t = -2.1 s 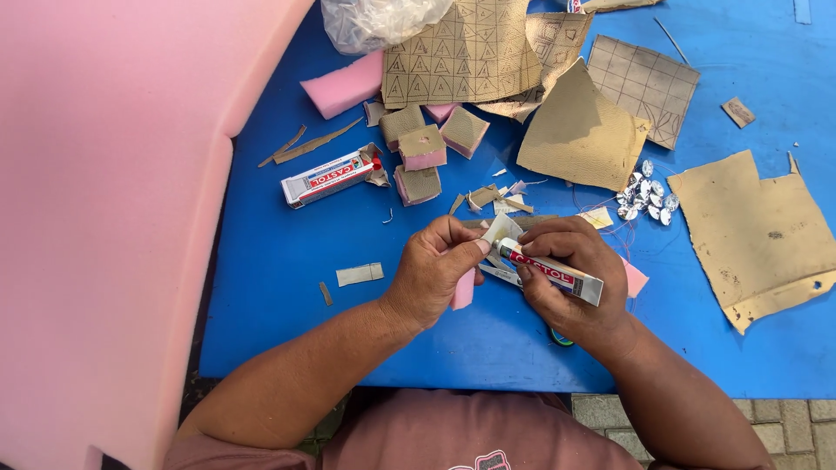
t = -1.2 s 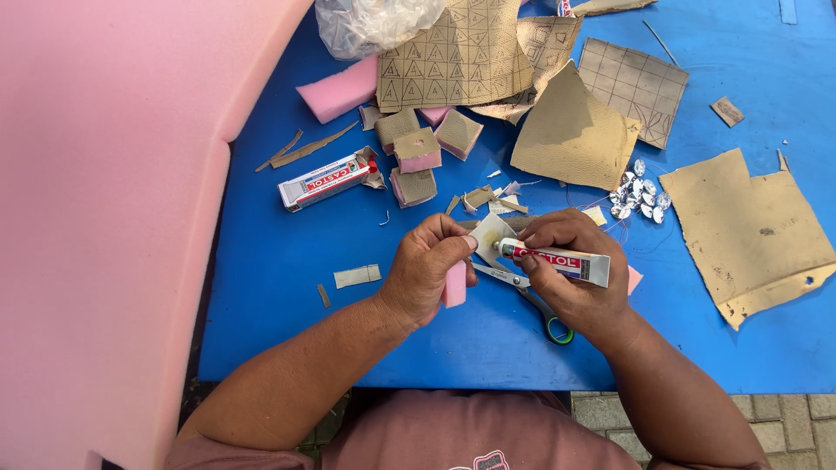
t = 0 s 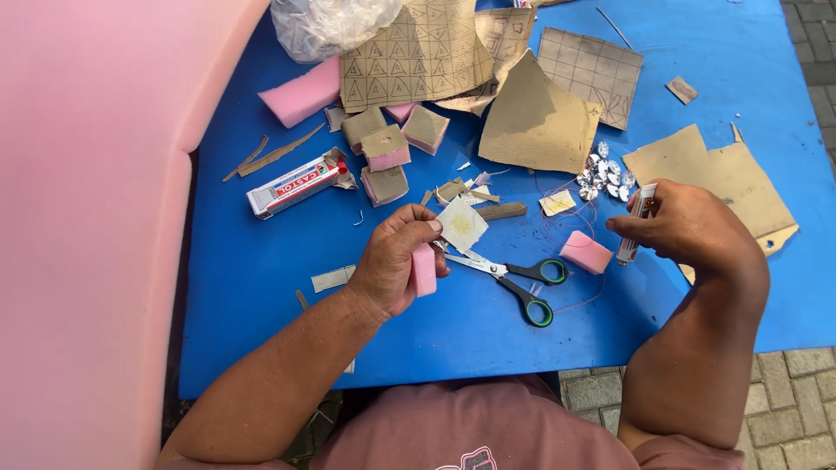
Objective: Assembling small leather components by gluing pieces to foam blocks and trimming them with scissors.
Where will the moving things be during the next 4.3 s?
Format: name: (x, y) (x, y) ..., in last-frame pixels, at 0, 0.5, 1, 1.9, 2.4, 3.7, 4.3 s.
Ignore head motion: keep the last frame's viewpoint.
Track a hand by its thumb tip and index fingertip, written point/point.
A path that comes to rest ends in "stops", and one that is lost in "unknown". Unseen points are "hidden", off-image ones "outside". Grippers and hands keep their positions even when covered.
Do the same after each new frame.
Castol glue tube: (636, 223) (606, 229) stops
pink foam block: (423, 269) (432, 276) (454, 265) (447, 225) (445, 224) (481, 237) (461, 228)
small white-backed leather square: (461, 225) (473, 231) (499, 191) (466, 221) (465, 220) (484, 253) (479, 235)
left hand: (442, 224)/(439, 218) (452, 232)/(450, 228) (436, 231)/(457, 218) (458, 240)/(426, 178) (458, 241)/(427, 179) (471, 253)/(467, 215) (467, 232)/(463, 202)
right hand: (612, 223)/(636, 236) (496, 238)/(493, 213) (519, 204)/(516, 197) (474, 237)/(481, 246) (466, 239)/(472, 245) (491, 257)/(491, 220) (492, 245)/(481, 213)

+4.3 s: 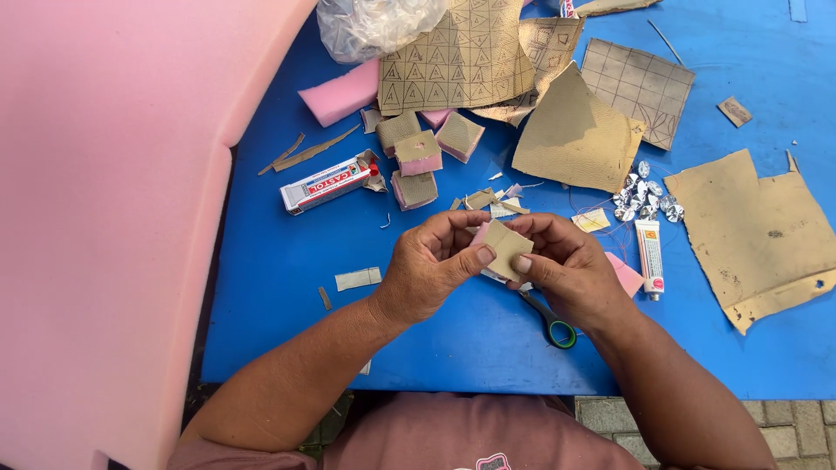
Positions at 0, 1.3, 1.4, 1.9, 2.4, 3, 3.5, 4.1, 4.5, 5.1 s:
pink foam block: (487, 240) (496, 242) (491, 239) (459, 225) (369, 167) (478, 269) (445, 248) (415, 200) stops
small white-backed leather square: (506, 249) (502, 227) (495, 218) hidden hidden hidden hidden hidden hidden hidden
green-and-black scissors: (541, 309) (541, 309) (541, 309) (541, 309) (507, 302) (468, 237) (468, 233) (470, 242) (468, 237) (461, 241)
left hand: (494, 245)/(491, 214) (493, 257)/(490, 233) (488, 244)/(486, 223) (462, 228)/(459, 212) (361, 166)/(369, 154) (479, 277)/(487, 250) (443, 250)/(452, 225) (420, 210)/(409, 174) (429, 210)/(416, 174) (426, 209)/(418, 176)
right hand: (517, 260)/(509, 226) (498, 262)/(512, 212) (496, 269)/(510, 208) (538, 257)/(533, 245) (514, 317)/(532, 296) (481, 273)/(504, 247) (490, 262)/(502, 249) (486, 302)/(502, 284) (488, 302)/(508, 283) (490, 300)/(519, 296)

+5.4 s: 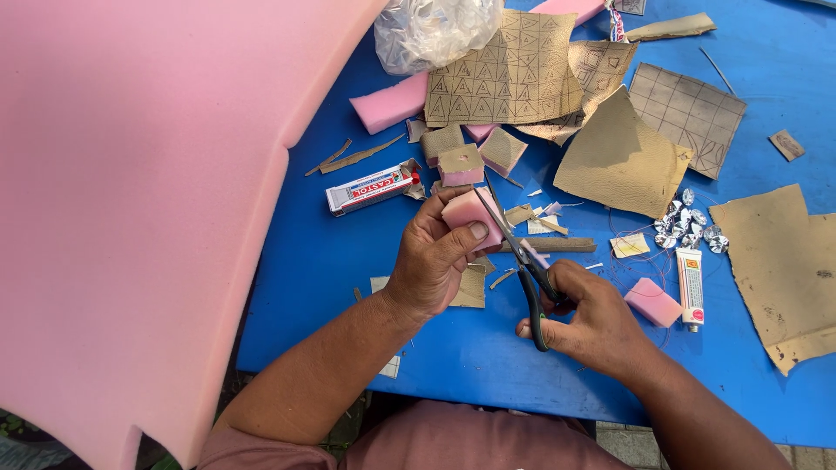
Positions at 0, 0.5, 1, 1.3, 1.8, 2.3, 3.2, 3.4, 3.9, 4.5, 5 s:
pink foam block: (472, 219) (471, 220) (472, 221) (471, 217) (478, 222) (487, 233) (482, 236) (480, 236) (483, 238) hidden hidden
green-and-black scissors: (521, 256) (521, 254) (520, 253) (558, 238) (528, 255) (522, 256) (521, 261) (520, 258) (523, 257) (556, 295) (521, 263)
left hand: (484, 228)/(474, 191) (483, 225)/(472, 191) (482, 227)/(474, 193) (476, 225)/(467, 189) (475, 223)/(468, 195) (492, 232)/(476, 207) (492, 239)/(478, 210) (490, 237)/(478, 208) (491, 239)/(480, 211) (534, 285)/(516, 303) (549, 277)/(530, 300)
right hand: (521, 323)/(547, 311) (518, 319)/(551, 310) (519, 318)/(550, 309) (543, 294)/(548, 302) (522, 310)/(536, 305) (511, 313)/(536, 307) (512, 316)/(534, 308) (510, 316)/(538, 313) (515, 306)/(532, 317) (554, 305)/(566, 297) (569, 306)/(568, 307)

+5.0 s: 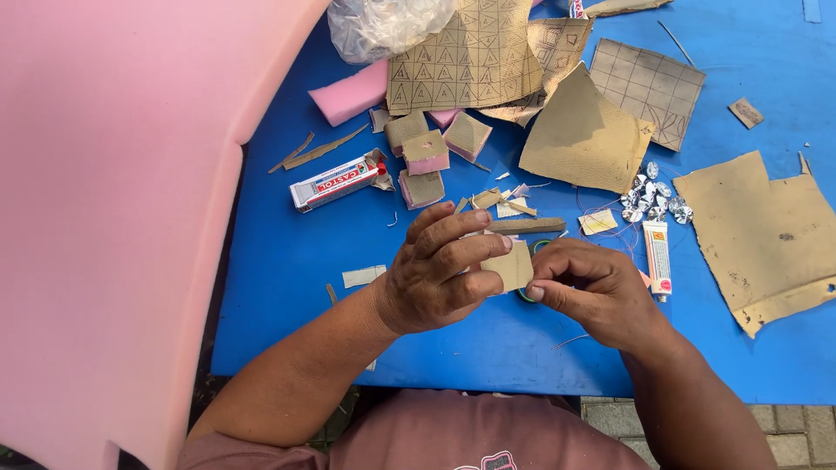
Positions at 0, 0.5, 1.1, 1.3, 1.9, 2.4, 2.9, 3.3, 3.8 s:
pink foam block: hidden (481, 245) (467, 310) stops
green-and-black scissors: (533, 269) (533, 269) (533, 269) (533, 269) (533, 269) (533, 269) (485, 255) stops
tan leather square: (439, 278) (439, 278) (439, 278) (446, 273) (502, 302) (488, 308) (458, 241) (449, 224) (427, 207)
left hand: (508, 259)/(490, 284) (488, 265)/(474, 225) (442, 281)/(441, 256) (447, 267)/(441, 259) (450, 252)/(448, 255) (446, 288)/(461, 277) (466, 229)/(460, 220) (459, 229)/(461, 197) (453, 212)/(434, 170)
right hand: (531, 287)/(531, 288) (548, 279)/(550, 284) (485, 310)/(482, 291) (497, 289)/(495, 279) (510, 286)/(506, 279) (497, 294)/(493, 282) (524, 283)/(536, 265) (530, 283)/(543, 263) (540, 285)/(554, 272)

